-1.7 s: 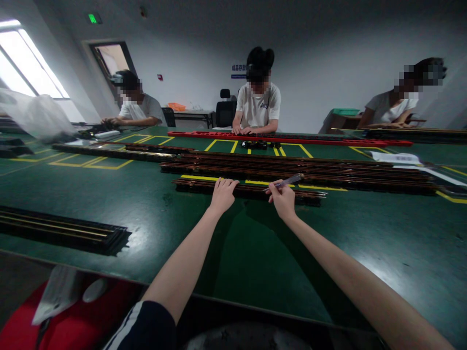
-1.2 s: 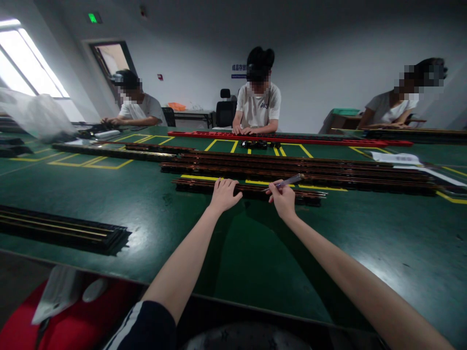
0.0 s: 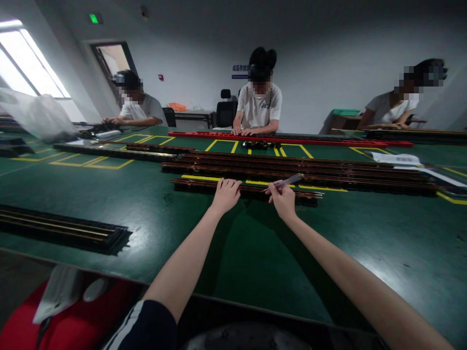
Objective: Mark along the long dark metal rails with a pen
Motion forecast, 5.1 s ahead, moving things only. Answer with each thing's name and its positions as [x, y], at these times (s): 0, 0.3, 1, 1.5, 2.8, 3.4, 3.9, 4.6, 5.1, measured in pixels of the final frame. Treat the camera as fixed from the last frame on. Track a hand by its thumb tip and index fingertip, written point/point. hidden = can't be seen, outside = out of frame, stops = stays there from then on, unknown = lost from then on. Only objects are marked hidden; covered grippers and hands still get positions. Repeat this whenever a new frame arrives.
small bundle of dark copper-toned rails: [247, 191] [247, 191] [244, 191] [244, 191] [240, 190] [238, 190] stops

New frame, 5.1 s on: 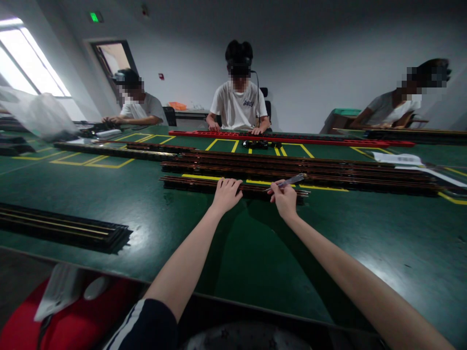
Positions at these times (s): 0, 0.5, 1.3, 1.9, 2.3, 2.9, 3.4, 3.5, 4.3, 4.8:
small bundle of dark copper-toned rails: [235, 189] [235, 189] [233, 188] [230, 188] [230, 188] [227, 187] [227, 187] [227, 187] [225, 188] [222, 187]

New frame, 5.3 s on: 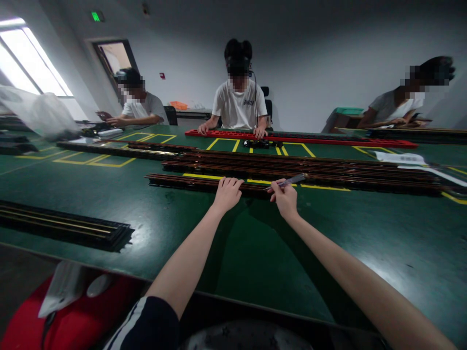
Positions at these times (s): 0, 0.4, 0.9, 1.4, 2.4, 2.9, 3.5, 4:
right hand: [271, 180]/[273, 186] [273, 180]/[274, 186] [277, 179]/[279, 186] [277, 179]/[278, 186] [277, 179]/[277, 187] [273, 180]/[274, 187] [274, 179]/[275, 187] [280, 180]/[281, 186]

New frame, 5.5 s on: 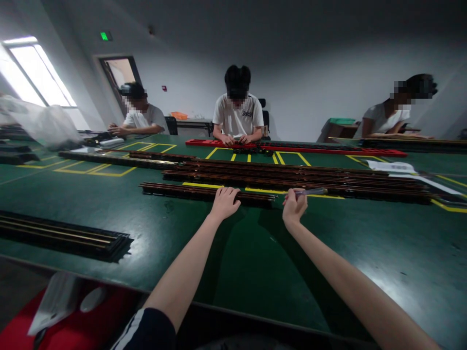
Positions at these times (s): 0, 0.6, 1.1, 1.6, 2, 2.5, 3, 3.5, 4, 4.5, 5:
gray marking pen: [306, 193] [276, 200] [267, 202] [267, 202] [267, 201] [272, 202] [270, 202] [273, 201] [270, 203] stops
small bundle of dark copper-toned rails: [209, 193] [210, 194] [211, 193] [219, 194] [223, 195] [237, 197] [239, 197] [253, 198] [253, 198] [264, 200] [265, 200]
right hand: [290, 189]/[286, 190] [267, 192]/[265, 194] [262, 201]/[263, 200] [273, 204]/[266, 199] [264, 202]/[264, 199] [276, 204]/[271, 198] [266, 202]/[268, 199] [276, 206]/[271, 198] [266, 203]/[268, 199] [272, 206]/[270, 197] [263, 203]/[267, 199]

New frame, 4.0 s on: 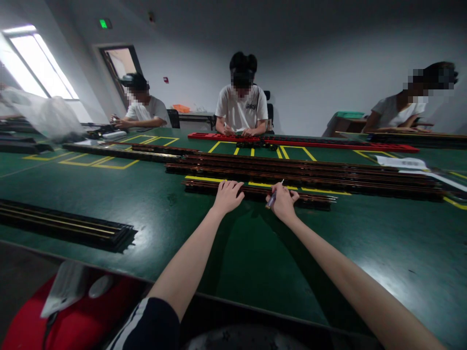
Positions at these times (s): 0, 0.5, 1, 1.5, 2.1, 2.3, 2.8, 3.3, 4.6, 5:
small bundle of dark copper-toned rails: [256, 193] [268, 195] [268, 195] [268, 195] [281, 197] [283, 197] [283, 198] [292, 198] [304, 200] [310, 201]
right hand: [270, 198]/[271, 193] [276, 201]/[274, 192] [266, 197]/[270, 193] [266, 198]/[271, 194] [277, 201]/[272, 194] [276, 200]/[273, 193] [266, 197]/[270, 194] [275, 200]/[273, 192] [275, 200]/[271, 193] [279, 200]/[275, 193]

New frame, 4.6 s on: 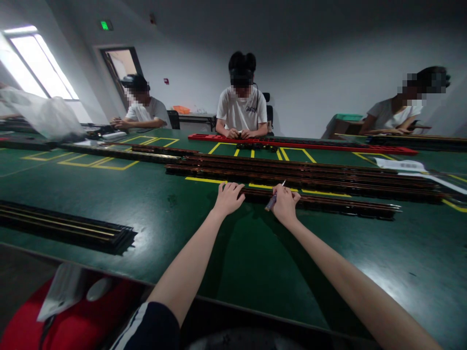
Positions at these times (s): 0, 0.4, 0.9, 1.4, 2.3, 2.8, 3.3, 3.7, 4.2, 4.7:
gray marking pen: [274, 199] [277, 199] [277, 198] [276, 197] [281, 197] [275, 179] [266, 182] [263, 183] stops
small bundle of dark copper-toned rails: [304, 202] [311, 203] [311, 204] [312, 204] [317, 205] stops
left hand: [243, 193]/[245, 186] [245, 193]/[243, 186] [246, 193]/[243, 187] [246, 193]/[244, 187] [246, 195]/[245, 189] [233, 184]/[236, 191] stops
right hand: [276, 201]/[271, 195] [279, 202]/[275, 195] [277, 201]/[275, 194] [277, 199]/[274, 193] [279, 198]/[277, 190] [258, 179]/[255, 181] [249, 185]/[254, 186] [248, 187]/[252, 188] [247, 189]/[250, 188] [247, 189]/[249, 189]

